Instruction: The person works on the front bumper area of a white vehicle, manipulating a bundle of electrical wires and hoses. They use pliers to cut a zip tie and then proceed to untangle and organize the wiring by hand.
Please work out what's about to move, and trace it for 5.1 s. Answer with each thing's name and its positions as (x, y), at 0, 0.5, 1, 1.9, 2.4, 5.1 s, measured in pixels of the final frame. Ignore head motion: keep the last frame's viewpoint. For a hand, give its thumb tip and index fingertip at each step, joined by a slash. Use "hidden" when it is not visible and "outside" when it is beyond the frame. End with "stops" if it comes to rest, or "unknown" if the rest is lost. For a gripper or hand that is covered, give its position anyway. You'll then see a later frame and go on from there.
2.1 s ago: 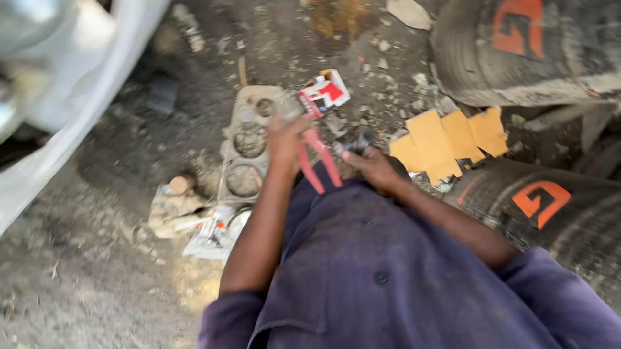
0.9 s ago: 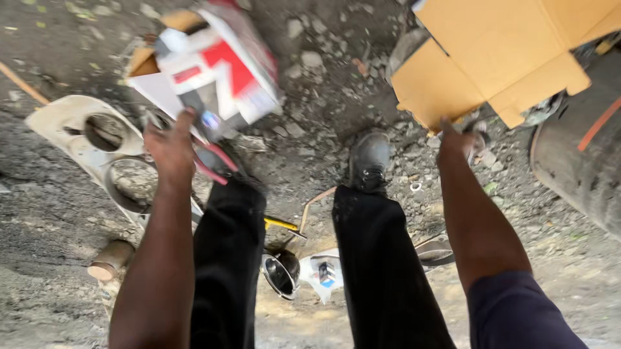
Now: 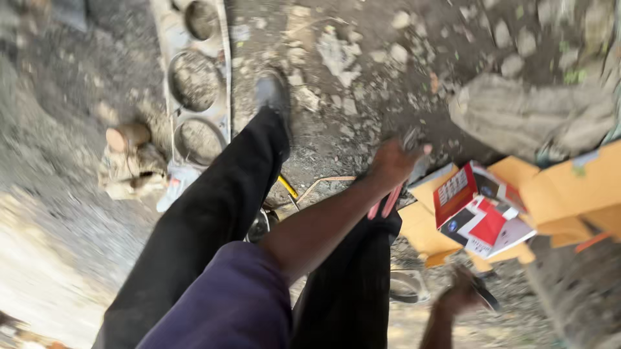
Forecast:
red-handled pliers: (396, 179) (351, 209) (349, 224) (175, 309) hidden hidden
metal headlight bezel with round holes: (196, 82) (196, 82) (193, 97) (13, 208) stops
left hand: (431, 151)/(423, 150) (247, 89)/(257, 92) (221, 120)/(222, 116) (146, 224)/(171, 202) unknown
right hand: (466, 268)/(471, 265) (347, 211)/(353, 196) (337, 214)/(350, 201) (125, 281)/(159, 220) unknown

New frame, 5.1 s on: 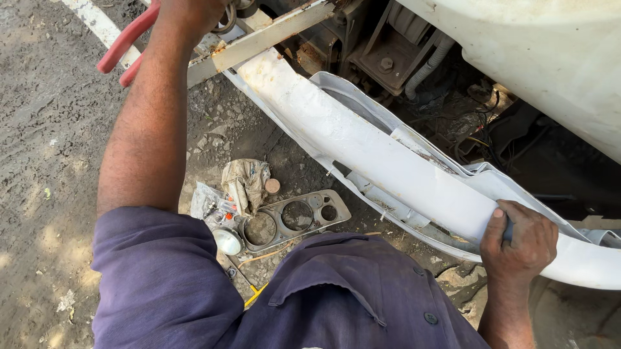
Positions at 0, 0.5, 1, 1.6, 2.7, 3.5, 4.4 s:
black cable with pale blue plug: hidden hidden hidden hidden (562, 265) (559, 244) (559, 244)
black cable with pale blue plug: hidden hidden hidden hidden hidden (418, 142) (380, 168)
right hand: (504, 213)/(503, 215) (501, 211)/(502, 209) (584, 183)/(583, 170) (533, 198)/(531, 199) (475, 157)/(470, 153) (429, 157)/(430, 147) (519, 264)/(491, 238)

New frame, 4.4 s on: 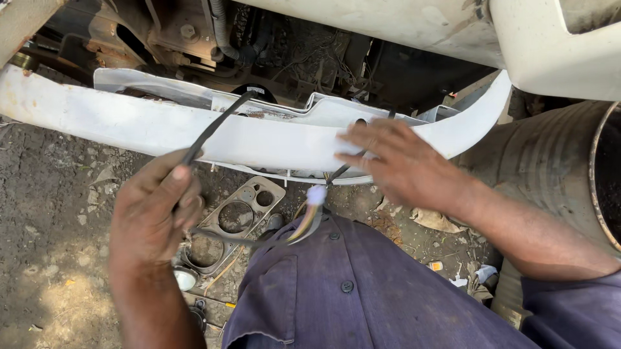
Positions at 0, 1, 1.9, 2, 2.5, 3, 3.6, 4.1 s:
light bulb in socket: hidden hidden hidden (375, 61) (467, 128) (453, 140) (445, 133) hidden
black cable with pale blue plug: (199, 145) (284, 170) stops
grey corrugated cable with connector: (220, 29) (220, 29) (220, 29) (220, 29) (220, 29) (220, 29) (220, 29) (192, 42)
dusty taped wiring harness: hidden hidden hidden hidden hidden hidden (282, 29) (318, 74)
left hand: (193, 173)/(202, 153) (203, 57)/(198, 67) (198, 60)/(193, 70) (200, 58)/(194, 65) (277, 29)/(274, 17) (307, 32)/(306, 9) (271, 52)/(260, 17) (295, 81)/(306, 41)
right hand: (373, 170)/(341, 159) (368, 67)/(369, 43) (364, 65)/(369, 46) (377, 76)/(385, 57) (450, 130)/(474, 114) (439, 144)/(466, 129) (428, 148)/(460, 116) (338, 100)/(334, 61)

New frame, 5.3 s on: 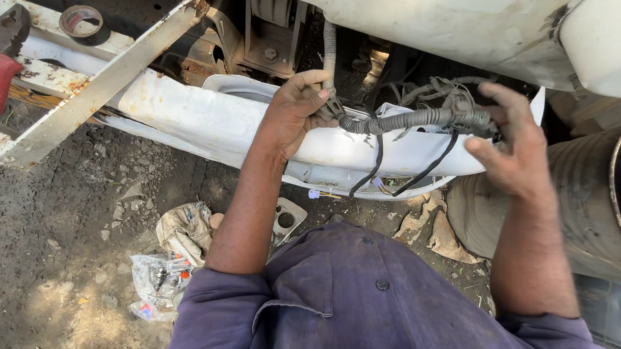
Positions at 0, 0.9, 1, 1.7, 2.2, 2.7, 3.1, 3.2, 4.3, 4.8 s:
grey corrugated cable with connector: (330, 63) (317, 60) (316, 58) (318, 61) (317, 59) (319, 60) (320, 60) (322, 58) (329, 79) (325, 70)
dusty taped wiring harness: (427, 117) (394, 117) (397, 116) (419, 104) (395, 109) (394, 113) (382, 112) (383, 114) (425, 93) (425, 93)
left hand: (327, 89)/(328, 74) (356, 126)/(346, 86) (361, 121)/(348, 84) (350, 102)/(337, 92) (366, 101)/(345, 90) (358, 101)/(341, 86) (351, 102)/(338, 91) (351, 105)/(339, 91) unknown
right hand: (466, 132)/(486, 97) (354, 110)/(346, 96) (354, 109)/(348, 96) (352, 83)/(350, 86) (357, 76)/(355, 83) (350, 79)/(351, 94) (351, 92)/(341, 96) (353, 95)/(342, 99) (338, 131)/(350, 97) (338, 129)/(350, 98)

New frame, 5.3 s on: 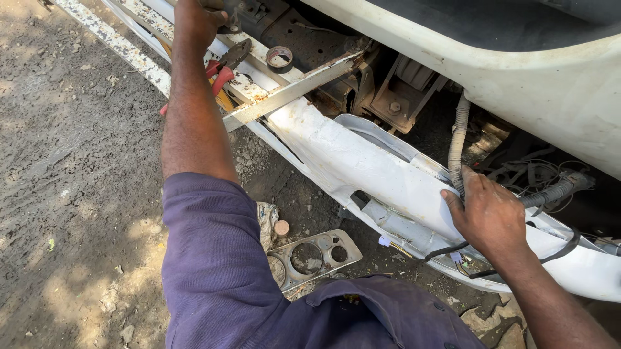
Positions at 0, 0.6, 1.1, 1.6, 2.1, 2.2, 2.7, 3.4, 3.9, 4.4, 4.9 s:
light bulb in socket: outside outside outside outside outside outside outside outside outside (596, 316) (562, 308)
grey corrugated cable with connector: (458, 143) (457, 143) (460, 141) (348, 170) stops
dusty taped wiring harness: (555, 192) (555, 192) (555, 192) (510, 183) outside (605, 167) (534, 194) (481, 212) (522, 183) (526, 185) (524, 243)
right hand: (443, 192)/(468, 170) (443, 194)/(467, 171) (445, 193)/(462, 173) (396, 246)/(380, 222) (586, 233)/outside (553, 223)/outside (561, 271)/(558, 242) (505, 197)/(500, 194) (543, 180)/(550, 147) (585, 213)/(570, 206) (612, 298)/(587, 285)

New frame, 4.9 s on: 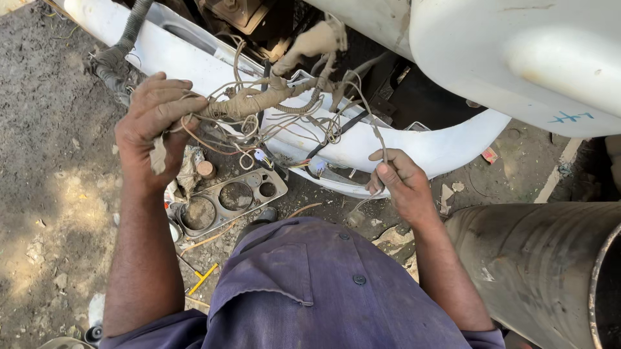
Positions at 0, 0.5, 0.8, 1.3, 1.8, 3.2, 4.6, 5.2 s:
light bulb in socket: (369, 187) (350, 187) (340, 187) stops
dusty taped wiring harness: (252, 102) (260, 119) (240, 85) (237, 65) (242, 113) (246, 128) (243, 122) (224, 106)
left hand: (204, 117)/(202, 107) (221, 167)/(217, 138) (211, 93)/(202, 85) (191, 68)/(186, 53) (195, 141)/(195, 115) (264, 113)/(262, 106) (205, 128)/(208, 114) (236, 139)/(221, 94)
right hand: (381, 164)/(371, 158) (373, 156)/(382, 135) (357, 138)/(352, 122) (331, 111)/(342, 84) (263, 216)/(265, 204) (257, 180)/(278, 168) (252, 244)/(250, 238) (263, 115)/(267, 79)

